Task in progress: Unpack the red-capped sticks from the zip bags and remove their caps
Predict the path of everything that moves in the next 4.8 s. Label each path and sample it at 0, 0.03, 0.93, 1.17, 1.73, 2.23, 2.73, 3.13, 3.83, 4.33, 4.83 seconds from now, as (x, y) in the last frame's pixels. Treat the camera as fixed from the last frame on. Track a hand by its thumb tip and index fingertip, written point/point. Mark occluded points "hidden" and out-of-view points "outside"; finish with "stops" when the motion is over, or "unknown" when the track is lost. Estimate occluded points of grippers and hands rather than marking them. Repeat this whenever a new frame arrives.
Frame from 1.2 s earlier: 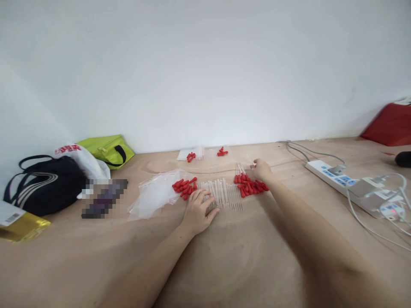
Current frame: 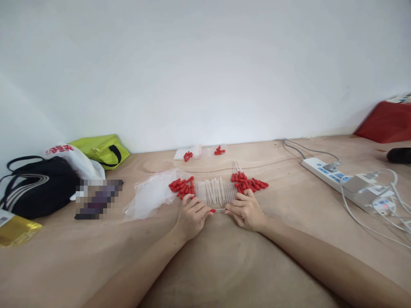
thin clear stick: (220, 210) (220, 209) (227, 192) hidden hidden hidden hidden hidden hidden hidden hidden
small red cap: (213, 210) (213, 210) (169, 190) (170, 190) (169, 191) hidden hidden hidden hidden hidden hidden
thin clear stick: hidden hidden hidden hidden hidden (241, 167) (236, 193) (226, 201) (224, 213) (235, 192) (229, 194)
small red cap: hidden hidden hidden hidden hidden hidden (223, 201) (212, 200) (217, 212) (191, 193) (169, 191)
left hand: (212, 210)/(210, 213) (212, 210)/(210, 213) (173, 188)/(172, 184) (174, 189)/(172, 184) (175, 191)/(166, 181) (176, 190)/(168, 182) (219, 209)/(218, 198) (212, 202)/(212, 201) (215, 212)/(216, 216) (189, 200)/(193, 191) (175, 189)/(170, 186)
right hand: (227, 210)/(227, 211) (227, 210)/(227, 211) (231, 192)/(230, 189) (227, 192)/(230, 191) (238, 173)/(242, 175) (238, 169)/(240, 173) (229, 200)/(233, 198) (232, 203)/(230, 202) (229, 213)/(229, 215) (240, 195)/(236, 193) (231, 192)/(231, 191)

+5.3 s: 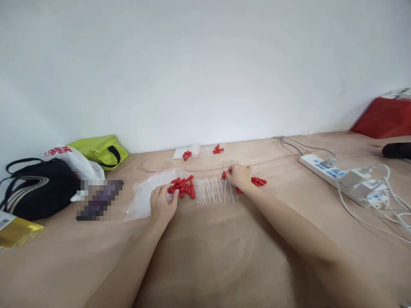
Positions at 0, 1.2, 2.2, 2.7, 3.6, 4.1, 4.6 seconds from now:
thin clear stick: (232, 168) (227, 204) (225, 209) (238, 186) hidden hidden hidden
small red cap: (230, 171) (216, 205) (216, 210) (184, 188) hidden hidden hidden
thin clear stick: (225, 167) (225, 167) (225, 167) (225, 167) (225, 167) (226, 166) (231, 189)
small red cap: (223, 175) (223, 175) (223, 175) (223, 175) (223, 175) (223, 175) (219, 190)
left hand: (176, 190)/(174, 186) (218, 206)/(217, 206) (213, 210)/(212, 215) (183, 191)/(184, 186) (166, 188)/(156, 180) (167, 189)/(159, 182) (200, 202)/(202, 193)
right hand: (228, 172)/(230, 175) (229, 205)/(230, 204) (233, 208)/(232, 210) (243, 191)/(239, 188) (233, 178)/(231, 179) (226, 169)/(223, 170) (234, 189)/(228, 186)

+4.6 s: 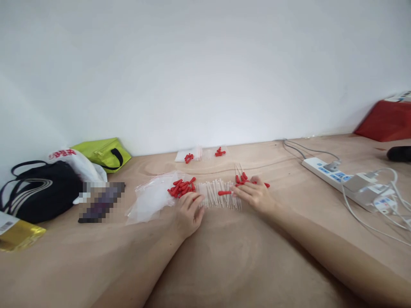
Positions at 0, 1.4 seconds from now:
small red cap: (223, 193) (168, 188)
left hand: (203, 205)/(205, 196) (171, 190)/(164, 184)

